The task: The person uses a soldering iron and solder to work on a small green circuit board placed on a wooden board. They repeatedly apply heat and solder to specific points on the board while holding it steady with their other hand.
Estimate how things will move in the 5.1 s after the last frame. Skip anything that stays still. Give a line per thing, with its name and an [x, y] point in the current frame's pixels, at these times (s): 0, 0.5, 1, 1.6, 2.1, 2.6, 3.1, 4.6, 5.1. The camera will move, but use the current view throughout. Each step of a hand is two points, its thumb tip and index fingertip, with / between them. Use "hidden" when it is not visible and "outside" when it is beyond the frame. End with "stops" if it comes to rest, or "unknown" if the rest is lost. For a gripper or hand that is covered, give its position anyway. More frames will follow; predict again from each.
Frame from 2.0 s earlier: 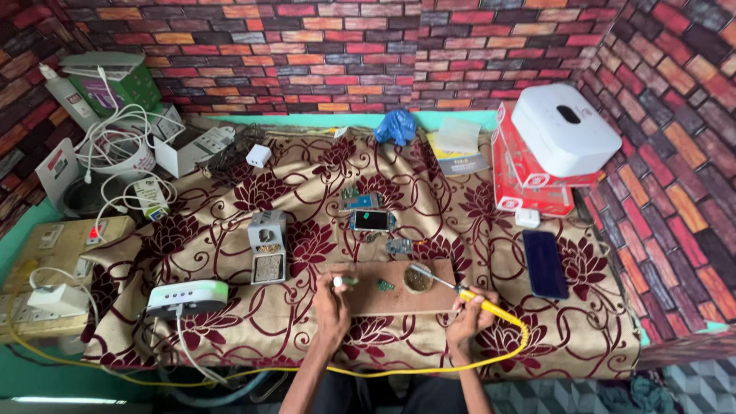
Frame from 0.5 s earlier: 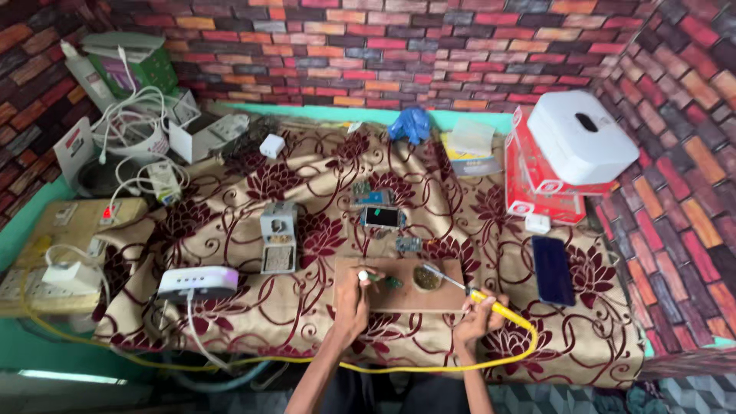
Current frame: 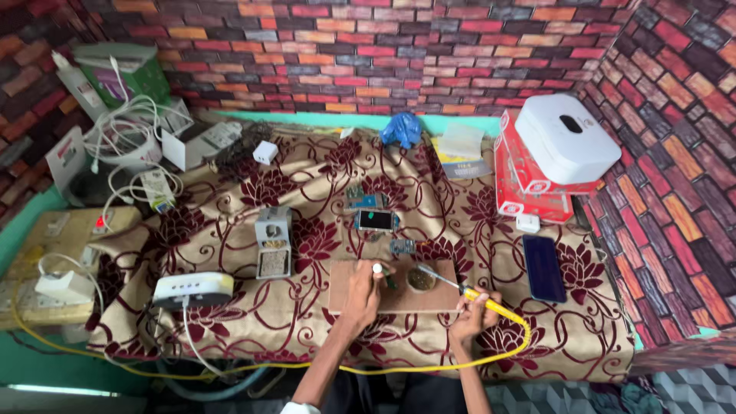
white-capped solder wire tube: [379, 270] [360, 292] [354, 299] [379, 279] [363, 278] [360, 277] [345, 287] [356, 283] [367, 281]
left hand: [372, 269]/[387, 270] [360, 269]/[360, 252] [358, 295]/[354, 286] [374, 279]/[384, 277] [360, 276]/[369, 275] [359, 281]/[367, 275] [344, 287]/[351, 285] [354, 283]/[362, 281] [363, 280]/[371, 278]
right hand: [485, 292]/[476, 290] [494, 274]/[489, 269] [479, 297]/[470, 292] [493, 297]/[483, 298] [496, 298]/[488, 297] [496, 299]/[485, 299] [496, 301]/[486, 301] stops

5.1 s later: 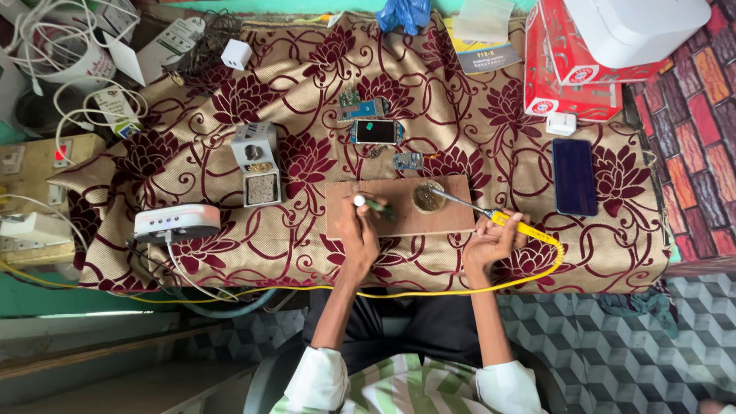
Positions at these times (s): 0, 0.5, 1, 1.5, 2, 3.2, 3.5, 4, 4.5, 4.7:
yellow soldering iron: [501, 219] [499, 220] [503, 215] [501, 219] [477, 223] [475, 222] [488, 238] [454, 231] stops
white-capped solder wire tube: [365, 202] [355, 201] [348, 196] [360, 202] [358, 202] [347, 202] stops
left hand: [360, 202]/[369, 197] [353, 199]/[359, 195] [346, 200]/[355, 195] [355, 202]/[365, 200] [355, 203]/[363, 198] [343, 201]/[352, 196] [345, 202]/[352, 198] [348, 199]/[355, 197] stops
right hand: [522, 216]/[505, 217] [522, 218]/[506, 217] [523, 216]/[507, 219] [523, 216]/[509, 220] [484, 218]/[483, 223] [482, 216]/[479, 223] [509, 233]/[490, 237] [470, 221]/[461, 233] [472, 225]/[465, 232] [476, 227]/[469, 230]

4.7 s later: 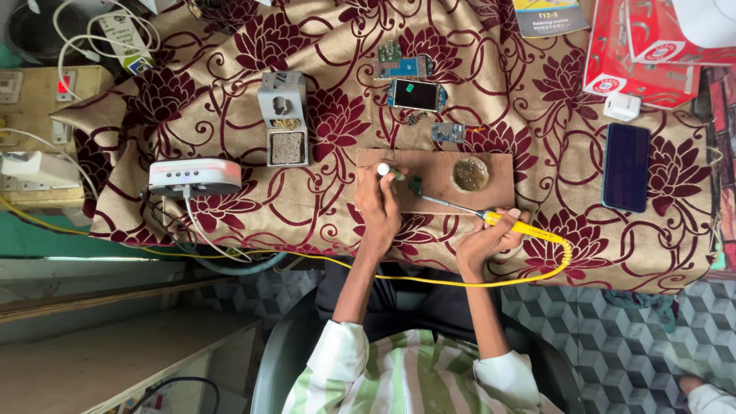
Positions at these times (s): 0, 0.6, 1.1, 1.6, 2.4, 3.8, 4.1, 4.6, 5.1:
yellow soldering iron: [493, 219] [495, 216] [492, 216] [492, 216] [490, 210] [494, 207] stops

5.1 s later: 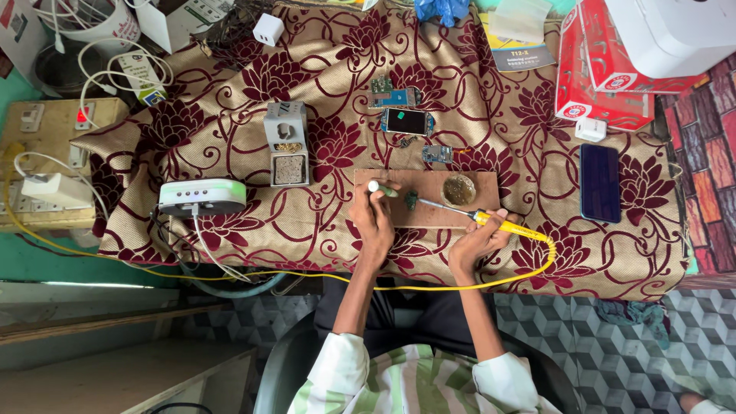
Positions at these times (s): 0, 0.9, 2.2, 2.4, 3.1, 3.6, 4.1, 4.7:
yellow soldering iron: [484, 219] [482, 221] [476, 210] [467, 205] [458, 189] [450, 178] [452, 182] [465, 179]
white-capped solder wire tube: [379, 189] [388, 187] [392, 193] [390, 190] [370, 182] [387, 186] [386, 175] [393, 177]
left hand: [375, 188]/[383, 186] [383, 188]/[392, 189] [387, 191]/[397, 191] [386, 190]/[393, 189] [368, 183]/[375, 176] [383, 185]/[389, 179] [381, 174]/[388, 172] [386, 178]/[397, 172]
right hand: [500, 216]/[494, 219] [500, 215]/[494, 220] [490, 197]/[483, 212] [468, 191]/[466, 205] [445, 181]/[456, 195] [434, 170]/[448, 185] [433, 177]/[451, 188] [447, 172]/[461, 185]

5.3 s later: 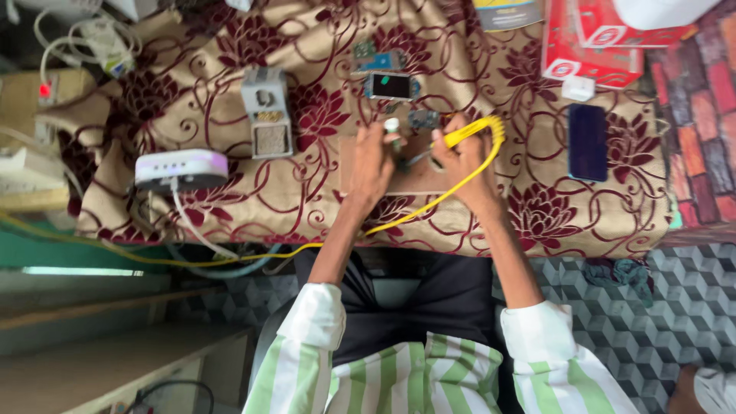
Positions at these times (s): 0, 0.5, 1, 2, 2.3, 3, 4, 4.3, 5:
yellow soldering iron: [452, 139] [456, 141] [459, 154] [506, 187] [507, 193] [485, 197] [480, 191] [477, 190] [472, 187]
right hand: [432, 133]/[448, 144] [436, 136]/[450, 147] [440, 150]/[453, 154] [525, 190]/[511, 183] [522, 192]/[514, 193] [483, 188]/[487, 192] [504, 182]/[487, 192] [498, 181]/[485, 189] [490, 177]/[481, 191]

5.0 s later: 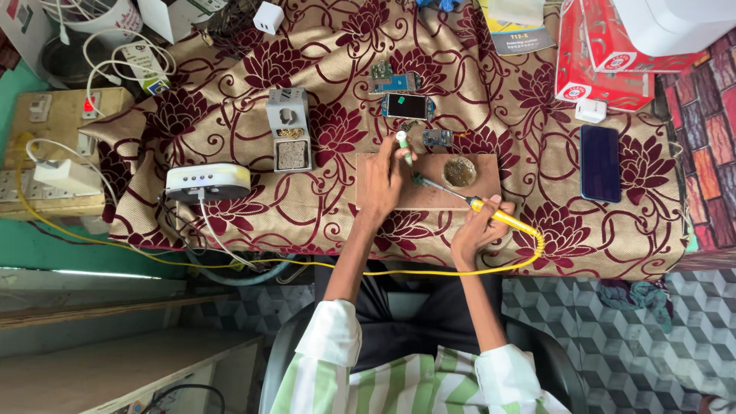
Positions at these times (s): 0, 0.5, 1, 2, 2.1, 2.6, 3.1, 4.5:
yellow soldering iron: [480, 206] [474, 196] [474, 183] [472, 175] [470, 170] [469, 173] [468, 200] [508, 246]
white-capped solder wire tube: [404, 144] [395, 142] [401, 144] [403, 141] [404, 140] [401, 138] [397, 139] [410, 129]
left hand: [394, 150]/[402, 144] [388, 148]/[400, 140] [392, 152]/[403, 146] [394, 150]/[403, 139] [393, 154]/[402, 142] [391, 154]/[404, 141] [389, 156]/[398, 142] [403, 138]/[410, 130]
right hand: [497, 196]/[488, 209] [483, 182]/[479, 201] [465, 168]/[470, 189] [457, 162]/[469, 177] [455, 160]/[469, 175] [451, 171]/[455, 166] [449, 182]/[464, 192] [510, 252]/[518, 248]

